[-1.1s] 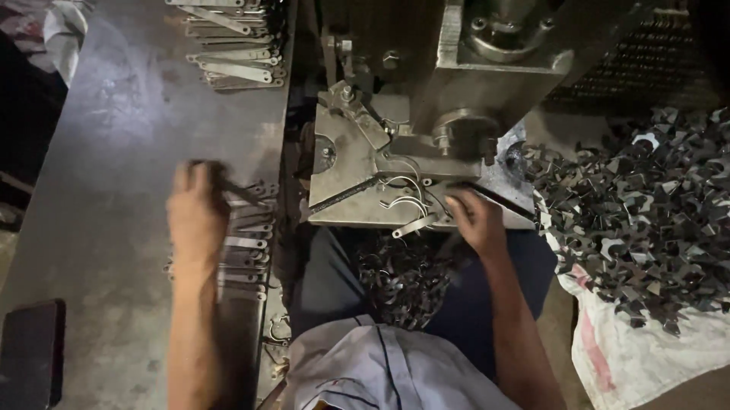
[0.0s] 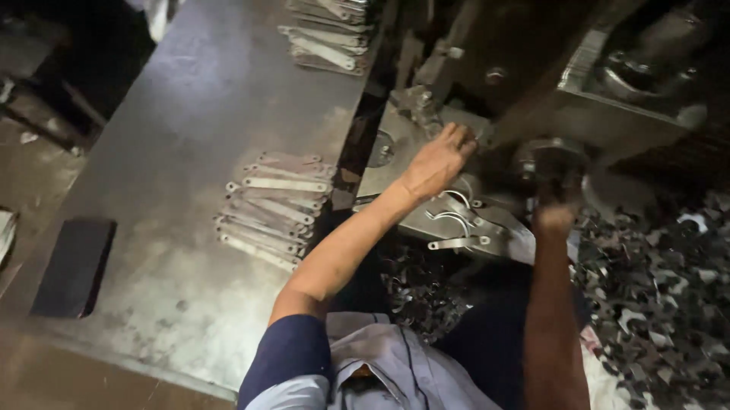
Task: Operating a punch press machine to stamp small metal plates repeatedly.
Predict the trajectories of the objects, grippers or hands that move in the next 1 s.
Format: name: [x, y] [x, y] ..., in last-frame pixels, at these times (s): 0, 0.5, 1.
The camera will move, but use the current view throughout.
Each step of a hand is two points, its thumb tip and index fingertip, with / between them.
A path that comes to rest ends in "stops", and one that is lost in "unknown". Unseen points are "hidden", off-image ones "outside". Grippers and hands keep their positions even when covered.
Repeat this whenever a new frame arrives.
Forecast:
dark metal lever handle: [527, 165] [497, 198] [501, 212]
left hand: [457, 161]/[469, 143] [245, 186]/[250, 172] [240, 187]/[242, 170]
right hand: [542, 185]/[558, 174] [527, 238]/[537, 232] [523, 233]/[529, 228]

